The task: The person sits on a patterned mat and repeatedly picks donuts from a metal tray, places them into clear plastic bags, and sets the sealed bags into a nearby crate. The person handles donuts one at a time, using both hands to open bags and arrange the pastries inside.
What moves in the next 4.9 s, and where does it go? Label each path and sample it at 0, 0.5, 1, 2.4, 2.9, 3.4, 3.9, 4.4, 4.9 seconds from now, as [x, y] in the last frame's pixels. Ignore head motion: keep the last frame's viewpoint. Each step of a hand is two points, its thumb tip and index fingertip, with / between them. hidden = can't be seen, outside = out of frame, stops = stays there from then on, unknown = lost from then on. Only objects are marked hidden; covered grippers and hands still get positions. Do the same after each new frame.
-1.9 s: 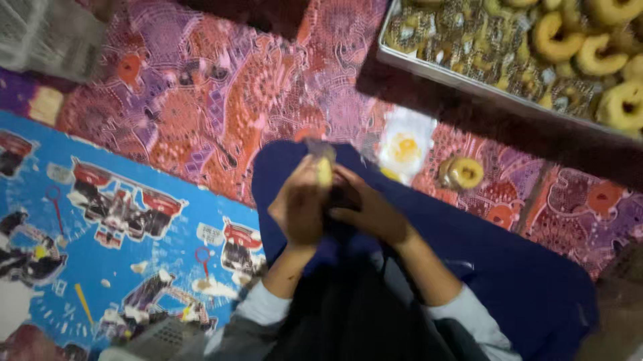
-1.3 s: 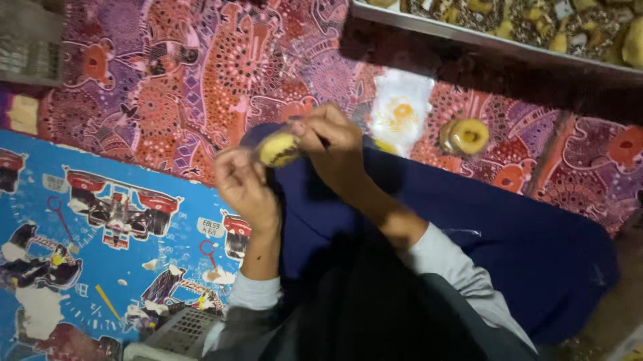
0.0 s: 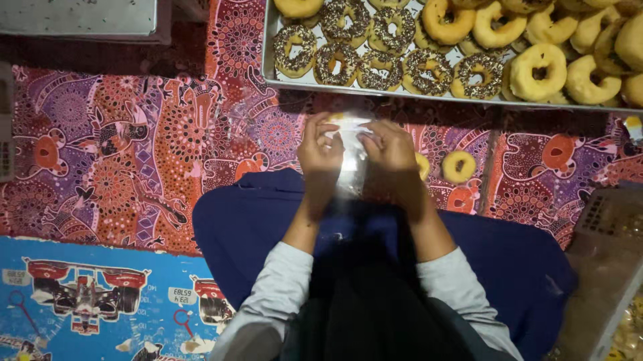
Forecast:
yellow ring donut: hidden outside outside [248, 234] [256, 230] [246, 205] [347, 172] [467, 157] [467, 157]
clear plastic bag with yellow logo: [350, 140] [360, 101] [330, 63] [256, 227] [262, 224] [249, 203] [348, 171] [464, 159] [464, 159]
left hand: [341, 133]/[325, 110] [346, 94]/[338, 82] [275, 38]/[312, 31] [242, 214]/[246, 205] [243, 228]/[231, 212] [241, 226]/[237, 233] [325, 187]/[319, 184] [332, 127]/[332, 124] [348, 144]/[347, 141]
right hand: [361, 139]/[362, 126] [365, 145]/[364, 117] outside [249, 232]/[238, 215] [272, 221]/[264, 202] [278, 201]/[278, 195] [368, 172]/[366, 162] [409, 143]/[415, 129] [366, 153]/[370, 130]

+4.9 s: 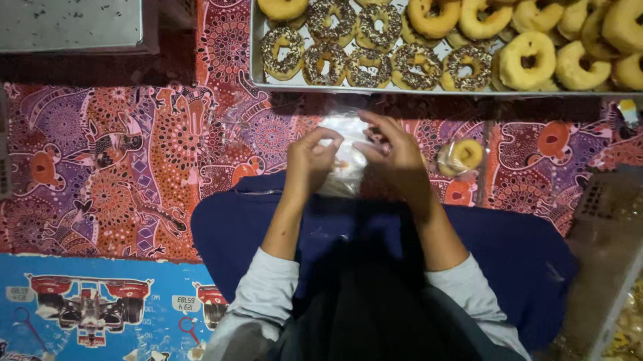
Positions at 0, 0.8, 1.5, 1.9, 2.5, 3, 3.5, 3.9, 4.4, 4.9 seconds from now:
chocolate sprinkle donut: outside outside [365, 59] [348, 103] [298, 164] [235, 248] [246, 235] [254, 244] [228, 236] [403, 161]
clear plastic bag with yellow logo: [345, 145] [347, 74] [321, 37] [334, 84] [286, 151] [238, 240] [246, 230] [253, 242] [224, 236] [403, 161]
left hand: [340, 143]/[339, 141] [322, 53]/[312, 24] [274, 16]/[298, 2] [282, 39]/[297, 9] [316, 198]/[305, 169] [218, 230]/[229, 220] [226, 231]/[235, 222] [202, 243]/[206, 229] [206, 252]/[212, 259] [392, 157]/[388, 153]
right hand: [358, 151]/[361, 129] [365, 111]/[363, 77] [364, 94]/[379, 46] [345, 130]/[364, 84] [313, 183]/[311, 136] [238, 257]/[234, 248] [250, 201]/[237, 181] [257, 235]/[248, 222] [254, 229]/[258, 228] [416, 156]/[414, 153]

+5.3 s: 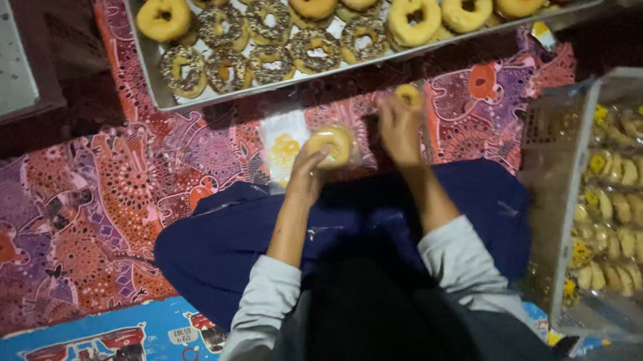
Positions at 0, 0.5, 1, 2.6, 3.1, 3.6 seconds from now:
chocolate sprinkle donut: [330, 146] [508, 166] [461, 135] hidden hidden hidden
clear plastic bag with yellow logo: [332, 146] [508, 166] [465, 136] hidden hidden hidden
bagged donut: [331, 155] [501, 183] [458, 146] hidden hidden hidden
clear plastic bag with yellow logo: [284, 145] [284, 145] [284, 145] [289, 150] [280, 146] [287, 125]
left hand: [327, 150]/[324, 131] [483, 180]/[493, 148] [460, 137]/[456, 119] [277, 138]/[274, 131] [276, 140]/[250, 119] [281, 131]/[276, 125]
right hand: [383, 107]/[384, 102] [533, 172]/[503, 156] [503, 159]/[494, 151] [340, 130]/[345, 115] [292, 132]/[290, 129] [302, 125]/[312, 81]

